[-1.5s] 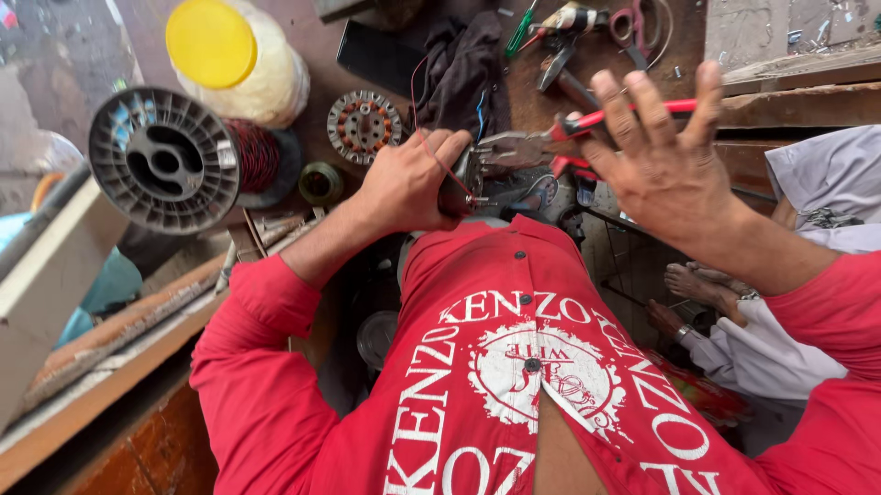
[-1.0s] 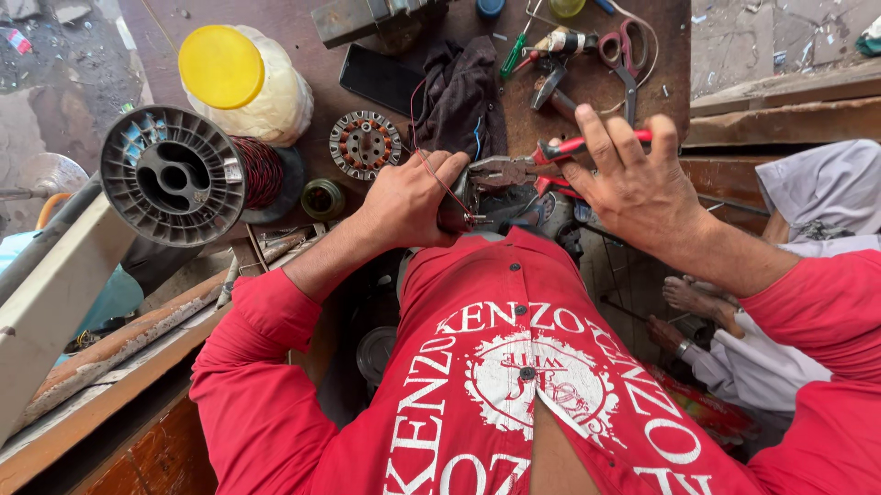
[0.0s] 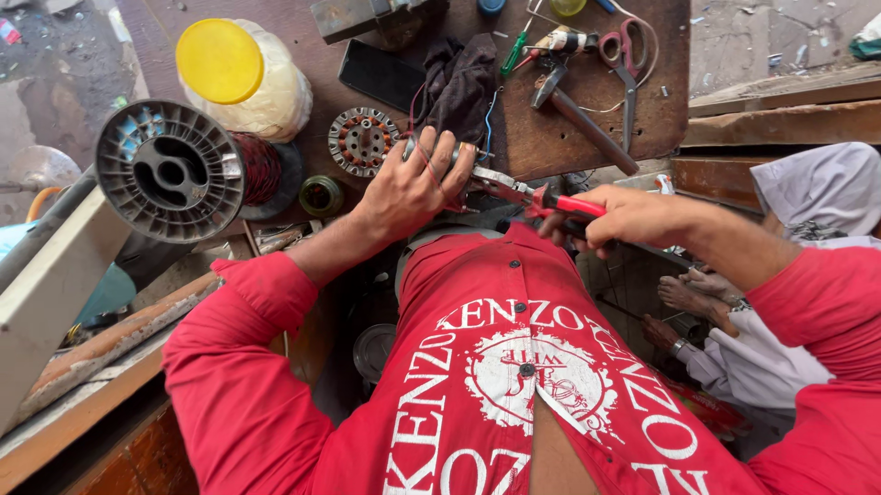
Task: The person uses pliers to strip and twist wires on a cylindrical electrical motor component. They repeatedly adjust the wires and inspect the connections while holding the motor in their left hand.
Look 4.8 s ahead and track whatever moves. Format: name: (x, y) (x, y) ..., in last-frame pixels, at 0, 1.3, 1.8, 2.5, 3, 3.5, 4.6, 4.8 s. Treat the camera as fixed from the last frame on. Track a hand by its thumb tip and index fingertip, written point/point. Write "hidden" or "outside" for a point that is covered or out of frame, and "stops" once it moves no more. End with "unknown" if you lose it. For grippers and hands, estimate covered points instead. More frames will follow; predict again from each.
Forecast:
cylindrical metal electric motor: (449, 172) (501, 83) (496, 98) (492, 110) (460, 155) (438, 161) (443, 172) (443, 151)
red-handled pliers: (537, 198) (598, 130) (598, 130) (598, 130) (525, 125) (545, 176) (552, 144) (533, 122)
left hand: (455, 183)/(465, 143) (474, 92)/(499, 68) (471, 114)/(482, 69) (507, 124)/(457, 85) (487, 173)/(456, 116) (445, 201)/(427, 119) (462, 214)/(439, 138) (449, 161)/(451, 132)
right hand: (592, 244)/(546, 238) (535, 146)/(549, 128) (529, 158)/(545, 133) (520, 171)/(518, 153) (527, 166)/(547, 123) (604, 193)/(578, 162) (577, 174)/(559, 146) (530, 157)/(537, 129)

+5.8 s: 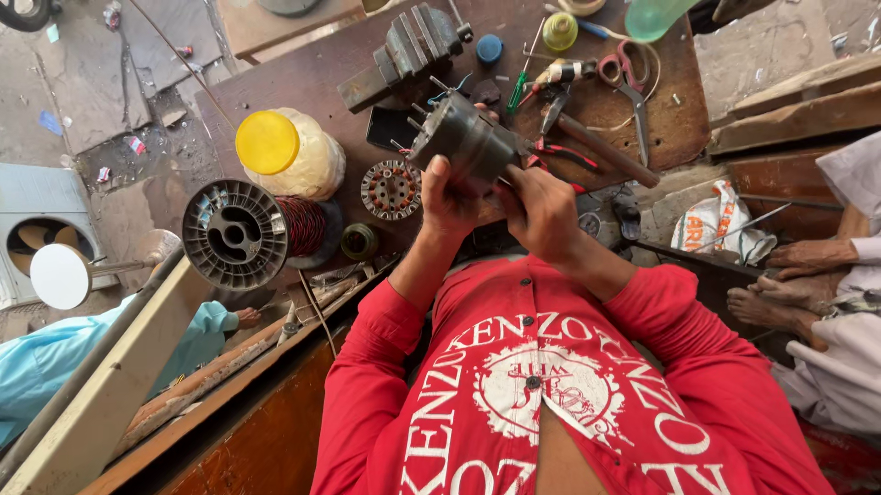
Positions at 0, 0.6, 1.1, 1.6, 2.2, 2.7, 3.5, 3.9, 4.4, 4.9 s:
cylindrical metal electric motor: (464, 143) (475, 157) (450, 211) (426, 211) (433, 215) (441, 216) (450, 219) (449, 223) (446, 228) (410, 190)
red-handled pliers: (548, 154) (548, 154) (542, 151) (527, 196) (494, 202) (525, 206) (512, 177) (498, 185) (512, 193) (535, 155)
left hand: (435, 166)/(466, 120) (449, 165)/(466, 141) (450, 220)/(456, 175) (448, 241)/(418, 171) (450, 245)/(426, 172) (443, 233)/(434, 168) (472, 249)/(439, 152) (470, 253)/(441, 155) (453, 239)/(457, 168) (415, 196)/(395, 146)
right hand: (500, 188)/(506, 167) (507, 200)/(510, 181) (566, 190)/(572, 151) (578, 189)/(558, 170) (535, 183)/(525, 165) (600, 223)/(565, 201) (563, 174)/(551, 157) (543, 176)/(536, 161) (586, 216)/(548, 189) (555, 183)/(547, 161)

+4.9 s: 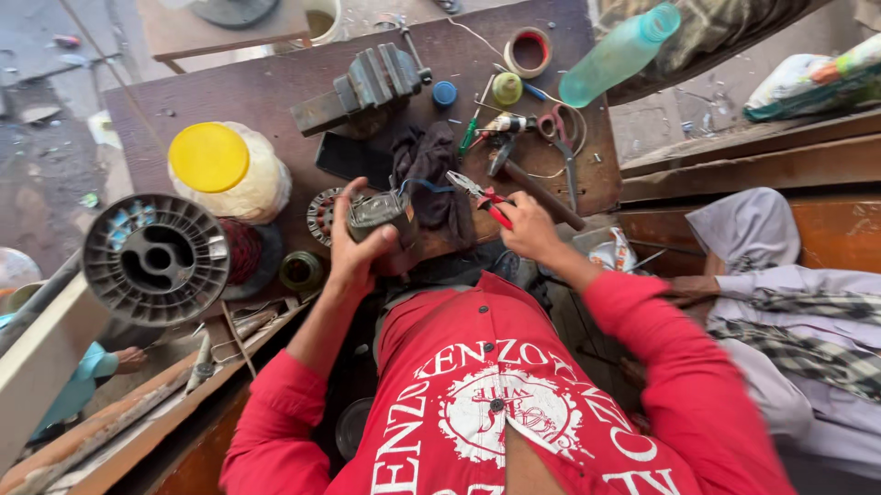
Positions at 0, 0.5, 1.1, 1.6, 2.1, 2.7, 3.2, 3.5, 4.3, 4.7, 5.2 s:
cylindrical metal electric motor: (381, 226) (402, 226) (405, 213) (440, 168) (445, 175) (444, 183) (433, 186) (400, 199) (439, 196) (444, 199) (455, 187)
red-handled pliers: (486, 199) (514, 213) stops
left hand: (391, 232)/(364, 181) (371, 217)/(398, 187) (376, 205)/(396, 178) (420, 173)/(402, 136) (418, 180)/(413, 133) (423, 187)/(417, 138) (398, 179)/(417, 147) (362, 196)/(398, 164) (410, 193)/(425, 160) (419, 197)/(428, 158) (419, 208)/(446, 176)
right hand: (502, 226)/(495, 205) (789, 459)/(767, 401) (542, 281)/(559, 240) (476, 205)/(486, 192) (491, 216)/(489, 203) (485, 219)/(490, 212) (532, 183)/(506, 191) (675, 209)/(592, 208) (466, 229)/(458, 239) (470, 232)/(455, 238) (492, 227)/(486, 217)

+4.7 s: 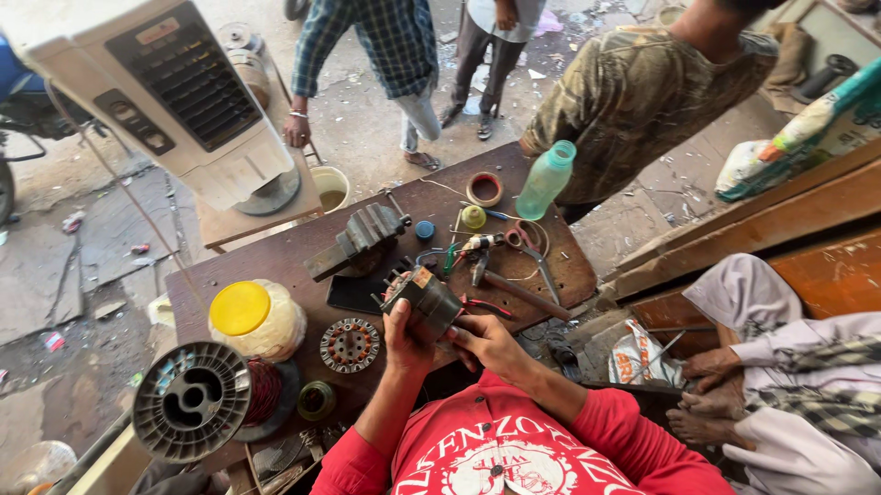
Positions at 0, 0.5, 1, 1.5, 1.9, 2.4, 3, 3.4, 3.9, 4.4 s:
cylindrical metal electric motor: (424, 305) (431, 294) (421, 302) (425, 297) (432, 304) (429, 303) (424, 308) (424, 309) (408, 321) (414, 328)
left hand: (400, 305)/(406, 275) (404, 316)/(425, 288) (408, 305)/(413, 287) (419, 303)/(419, 285) (426, 312)/(431, 285) (416, 310)/(424, 290) (406, 312)/(423, 293) (403, 322)/(415, 306) (377, 317)/(405, 302) (383, 311)/(421, 308)
right hand: (452, 330)/(442, 339) (466, 321)/(461, 314) (461, 329)/(463, 313) (474, 326)/(463, 311) (468, 324)/(462, 331) (462, 330)/(463, 320) (455, 327)/(453, 324) (454, 330)/(455, 326) (487, 338)/(480, 292) (477, 335)/(469, 305)

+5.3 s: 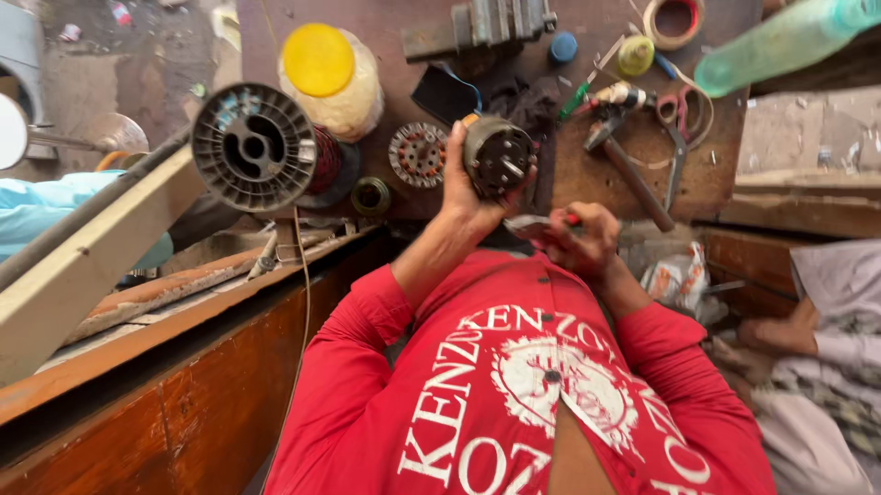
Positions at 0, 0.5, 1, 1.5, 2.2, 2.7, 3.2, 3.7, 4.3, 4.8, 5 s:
cylindrical metal electric motor: (497, 157) (495, 144) (515, 145) (509, 150) (511, 146) (509, 148) (512, 146) (517, 148) stops
red-handled pliers: (551, 226) (568, 162) (580, 177) stops
left hand: (453, 125)/(505, 128) (479, 135)/(479, 127) (498, 132)/(480, 123) (498, 140)/(482, 119) (498, 133)/(486, 118) (501, 143)/(491, 111) (499, 143)/(494, 112) (506, 143)/(507, 120) (505, 141)/(506, 111) (506, 138)/(499, 106) (503, 141)/(495, 112)
right hand: (547, 213)/(552, 191) (565, 188)/(575, 169) (540, 188)/(546, 173) (539, 188)/(543, 176) (538, 194)/(552, 177) (531, 186)/(523, 184) (535, 183)/(525, 185) (536, 196)/(541, 179) (535, 198)/(547, 184) (543, 199)/(559, 181) (541, 198)/(550, 185)

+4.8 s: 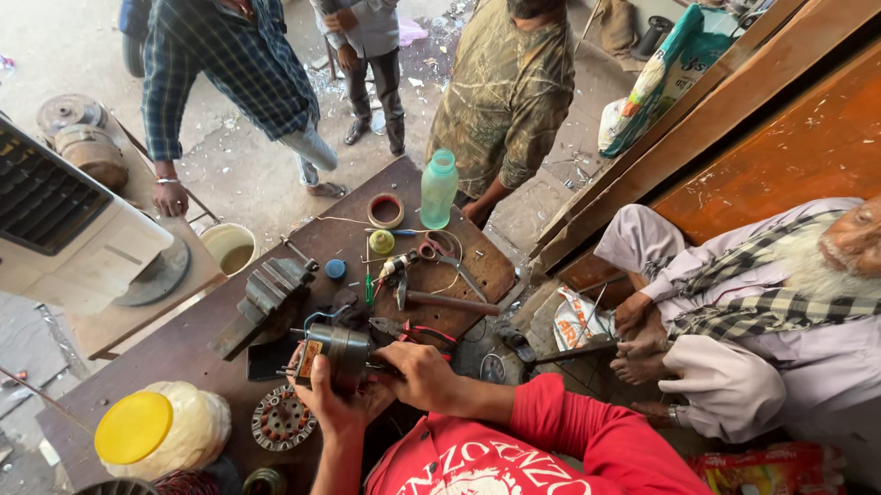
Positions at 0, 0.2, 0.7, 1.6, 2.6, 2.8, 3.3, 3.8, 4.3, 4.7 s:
cylindrical metal electric motor: (335, 357) (337, 359) (339, 356) (339, 351) (355, 376) (344, 388) (350, 393) (367, 412) (359, 416) (354, 396)
red-handled pliers: (412, 333) (412, 333) (412, 333) (412, 333) (416, 337) (431, 332) (401, 398) (351, 347) (359, 329) (412, 366)
left hand: (317, 363)/(304, 344) (319, 366)/(306, 349) (321, 367)/(306, 342) (323, 356)/(301, 336) (331, 371)/(352, 352) (303, 386)/(333, 368) (311, 383)/(333, 371) (340, 397)/(369, 389) (334, 401)/(350, 384) (320, 379)/(358, 371)
right hand: (378, 379)/(379, 358) (378, 378)/(376, 365) (382, 375)/(387, 358) (380, 371)/(379, 357) (434, 357)/(420, 317) (447, 359)/(424, 324) (424, 414)/(394, 388) (364, 366)/(346, 339) (362, 345)/(357, 334) (424, 381)/(410, 362)

